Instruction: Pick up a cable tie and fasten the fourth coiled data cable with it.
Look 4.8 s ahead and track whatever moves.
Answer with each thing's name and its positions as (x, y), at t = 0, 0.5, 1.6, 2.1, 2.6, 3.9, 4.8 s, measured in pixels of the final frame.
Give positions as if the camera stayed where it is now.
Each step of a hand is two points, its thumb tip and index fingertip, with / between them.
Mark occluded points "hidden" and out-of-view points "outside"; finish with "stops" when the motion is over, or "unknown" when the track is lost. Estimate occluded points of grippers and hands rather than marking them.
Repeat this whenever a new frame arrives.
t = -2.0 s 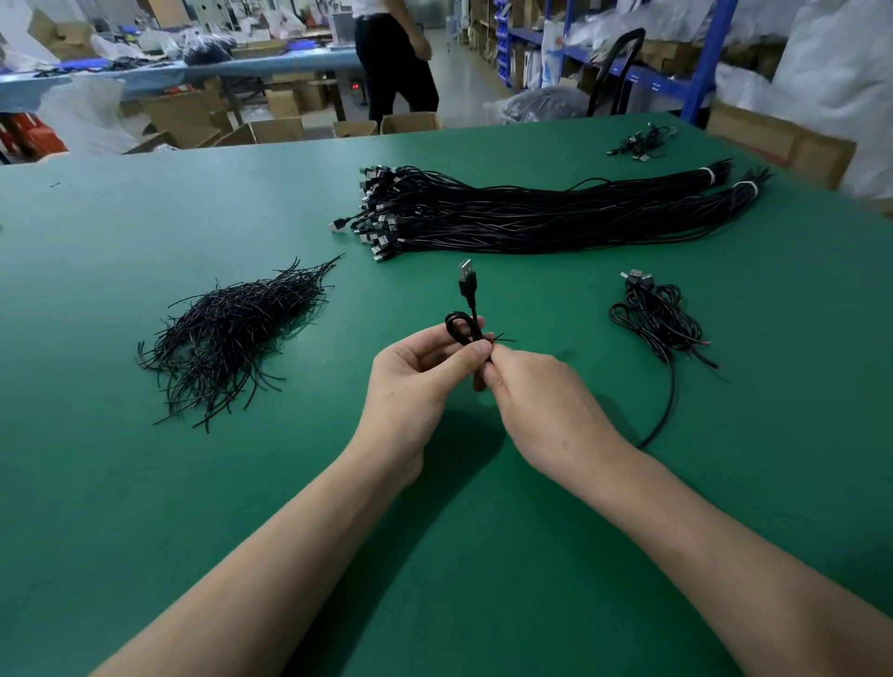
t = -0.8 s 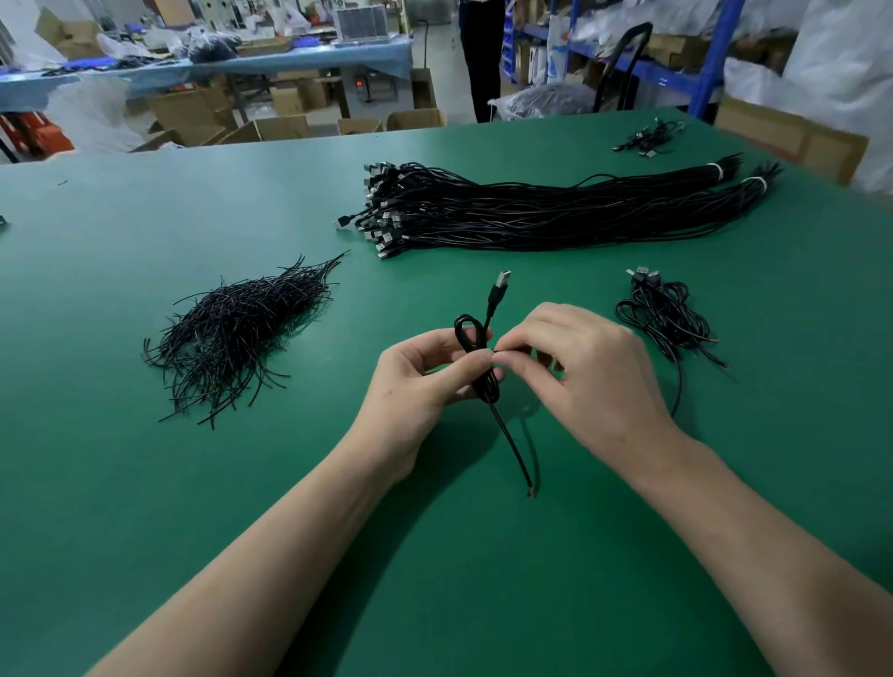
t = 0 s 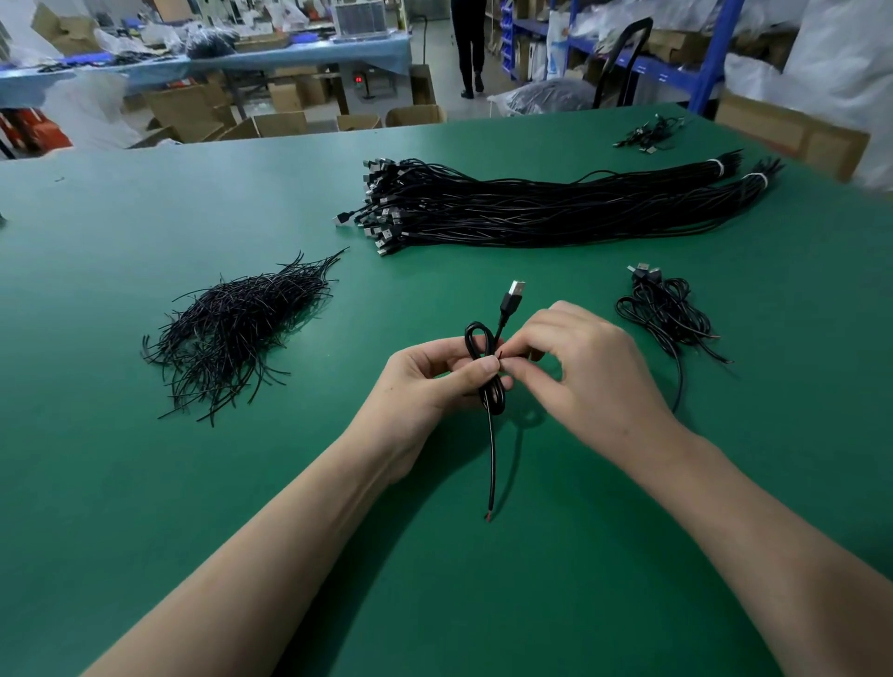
black USB cable: (487, 367) (494, 379) (501, 339) (489, 347) (499, 341) (495, 337) (491, 345)
black twist tie: (501, 359) (503, 372) hidden (497, 346) hidden (506, 335) (500, 346)
left hand: (495, 366)/(504, 352) (508, 378)/(506, 373) (480, 337)/(508, 327) (493, 348)/(500, 353) (492, 351)/(495, 328) (492, 341)/(497, 331) (497, 363)/(495, 348)
right hand: (505, 363)/(510, 362) (504, 375)/(506, 376) (512, 340)/(514, 357) (504, 344)/(511, 364) (501, 346)/(512, 364) (506, 333)/(508, 351) (502, 348)/(513, 367)

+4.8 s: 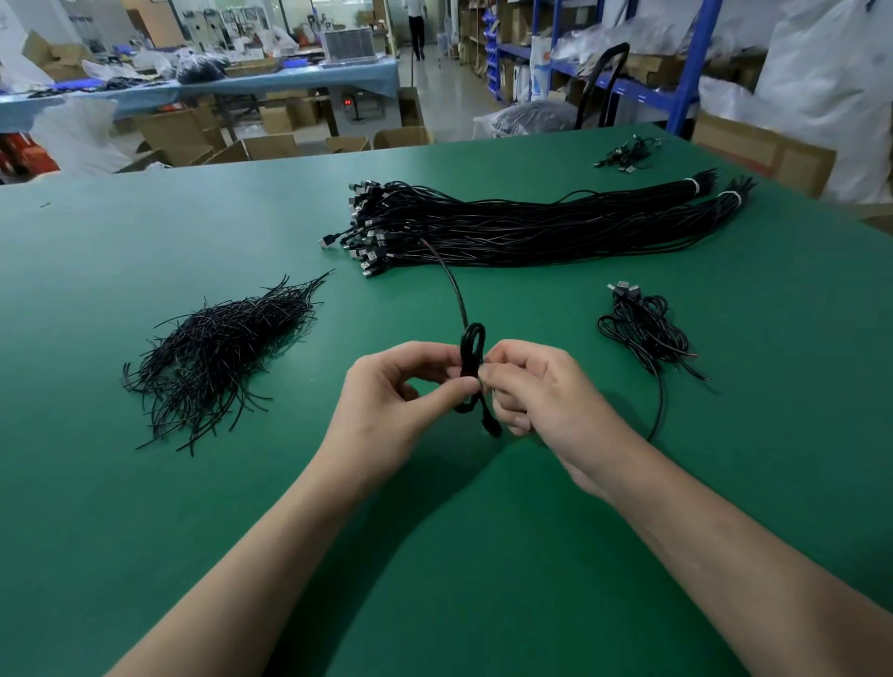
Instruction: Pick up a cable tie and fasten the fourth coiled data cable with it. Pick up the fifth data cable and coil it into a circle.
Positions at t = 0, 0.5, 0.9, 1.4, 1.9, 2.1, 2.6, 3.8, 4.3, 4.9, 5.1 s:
black USB cable: (470, 367) (474, 367) (469, 380) (476, 386) (462, 362) (549, 316) (677, 330) stops
black USB cable: hidden hidden hidden hidden hidden hidden hidden (526, 263) (509, 253) (493, 280) (472, 273)
left hand: (476, 386)/(474, 371) (454, 361)/(473, 370) (483, 386)/(447, 353) (483, 396)/(486, 348) (461, 365)/(463, 345) (455, 360)/(457, 335) (450, 364)/(470, 361) (426, 266)/(418, 264) (409, 263)/(416, 271) (353, 304)/(362, 310) (418, 348)/(416, 361)
right hand: (481, 370)/(491, 390) (483, 368)/(485, 386) (482, 371)/(493, 395) (482, 386)/(493, 403) (471, 376)/(462, 397) (549, 312)/(547, 339) (668, 291)/(713, 327) (453, 333)/(468, 304) (452, 280)/(481, 235) (427, 270)/(412, 278) (454, 289)/(417, 299)

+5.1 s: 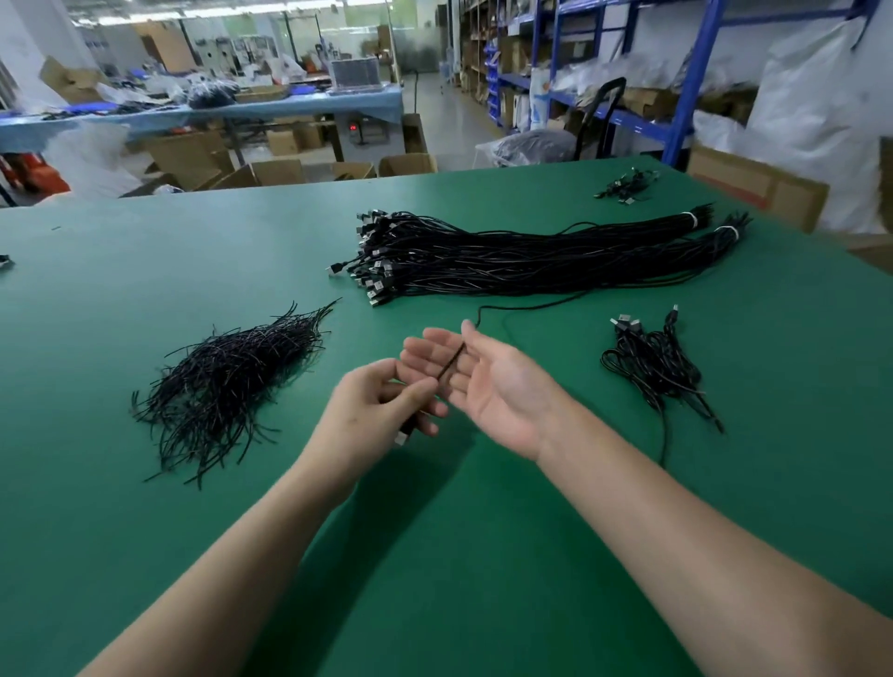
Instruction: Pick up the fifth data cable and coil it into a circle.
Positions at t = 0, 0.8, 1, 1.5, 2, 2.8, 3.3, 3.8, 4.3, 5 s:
black USB cable: (481, 310) (536, 334) (536, 333) (534, 382) (498, 354) (476, 406) (505, 410) (498, 406) (512, 412) (506, 431)
left hand: (427, 383)/(425, 395) (490, 441)/(491, 405) (481, 398)/(497, 335) (491, 385)/(496, 391) (475, 386)/(488, 394) (473, 395)/(437, 417) (473, 390)/(499, 405) (492, 413)/(472, 423) (484, 399)/(505, 409) (488, 419)/(472, 422)
right hand: (463, 325)/(427, 334) (525, 371)/(501, 381) (517, 374)/(499, 391) (516, 352)/(496, 385) (502, 277)/(472, 300) (474, 373)/(478, 438) (500, 363)/(484, 395) (485, 385)/(486, 431) (510, 382)/(513, 427) (485, 396)/(492, 451)

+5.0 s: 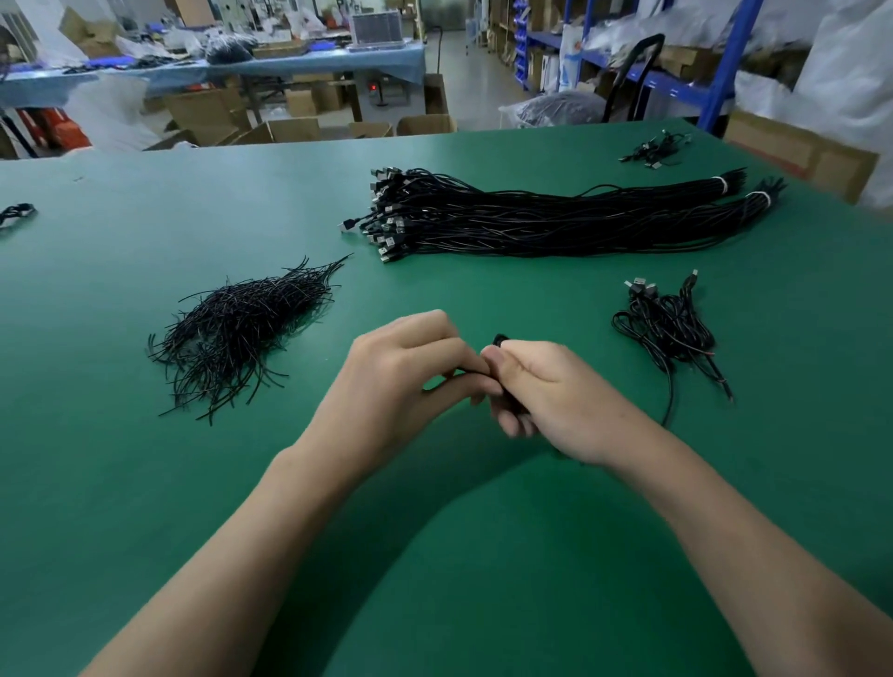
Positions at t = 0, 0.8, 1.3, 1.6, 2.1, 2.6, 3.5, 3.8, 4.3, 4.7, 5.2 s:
black USB cable: (507, 380) (530, 392) (522, 413) (495, 394) (491, 390) (490, 390) (492, 391) (487, 383) (487, 392) stops
left hand: (488, 367)/(473, 370) (477, 366)/(501, 339) (494, 382)/(484, 389) (487, 372)/(487, 383) (478, 368)/(479, 378) (465, 353)/(466, 357) (450, 362)/(463, 363) (454, 356)/(456, 363) (483, 398)/(450, 423) (481, 386)/(457, 401) (482, 386)/(463, 415)
right hand: (487, 345)/(492, 400) (499, 350)/(532, 409) (487, 383)/(520, 434) (485, 376)/(495, 426) (494, 368)/(501, 389) (495, 366)/(462, 418) (486, 386)/(513, 434) (481, 385)/(514, 422) (460, 413)/(492, 416) (484, 400)/(495, 431) (489, 399)/(484, 413)

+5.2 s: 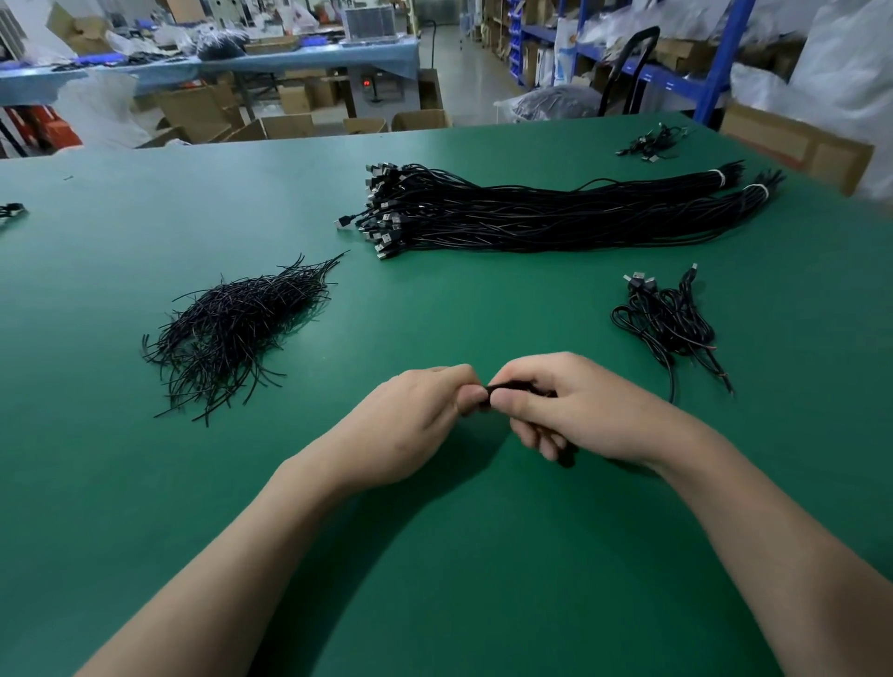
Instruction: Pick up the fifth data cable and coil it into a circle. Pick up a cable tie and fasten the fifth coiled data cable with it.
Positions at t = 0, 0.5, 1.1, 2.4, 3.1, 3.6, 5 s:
black USB cable: (493, 392) (489, 349) (513, 343) (492, 372) (501, 368) (493, 373) (492, 369)
black twist tie: hidden hidden hidden hidden (466, 373) (479, 360) (483, 363)
left hand: (483, 383)/(464, 413) (480, 343)/(482, 388) (475, 350)/(483, 390) (413, 339)/(410, 333) (461, 376)/(486, 359) (469, 367)/(480, 370) (474, 365)/(491, 368)
right hand: (491, 396)/(485, 410) (494, 343)/(466, 346) (511, 327)/(495, 348) (486, 352)/(477, 385) (492, 351)/(484, 380) (485, 352)/(482, 383) (481, 346)/(467, 378)

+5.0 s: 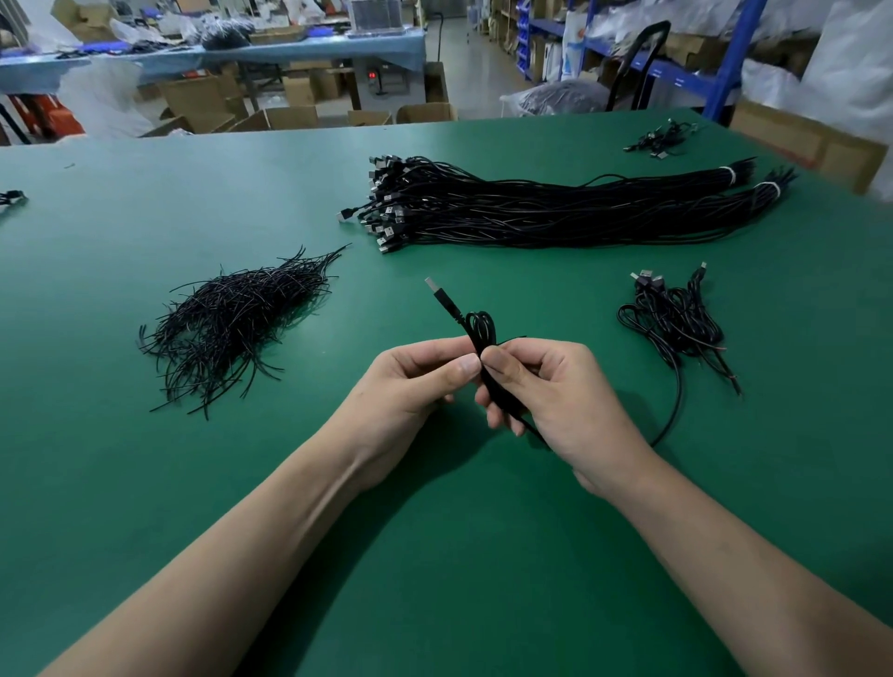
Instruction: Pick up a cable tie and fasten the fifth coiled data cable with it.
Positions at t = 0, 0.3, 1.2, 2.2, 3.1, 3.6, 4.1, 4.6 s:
black USB cable: (494, 367) (497, 375) (499, 380) (458, 335) (481, 380) (478, 391) (486, 388) (489, 376)
black twist tie: (484, 360) (508, 360) (514, 366) (482, 339) (485, 365) (481, 377) (489, 373) hidden
left hand: (475, 362)/(493, 366) (481, 373)/(497, 383) (483, 380)/(493, 373) (468, 343)/(476, 329) (485, 369)/(491, 367) (472, 381)/(488, 374) (482, 380)/(453, 402) (465, 341)/(506, 342)
right hand: (483, 343)/(467, 376) (483, 358)/(466, 388) (493, 364)/(462, 384) (470, 365)/(485, 375) (489, 353)/(500, 355) (486, 369)/(500, 369) (493, 372)/(503, 391) (488, 369)/(495, 381)

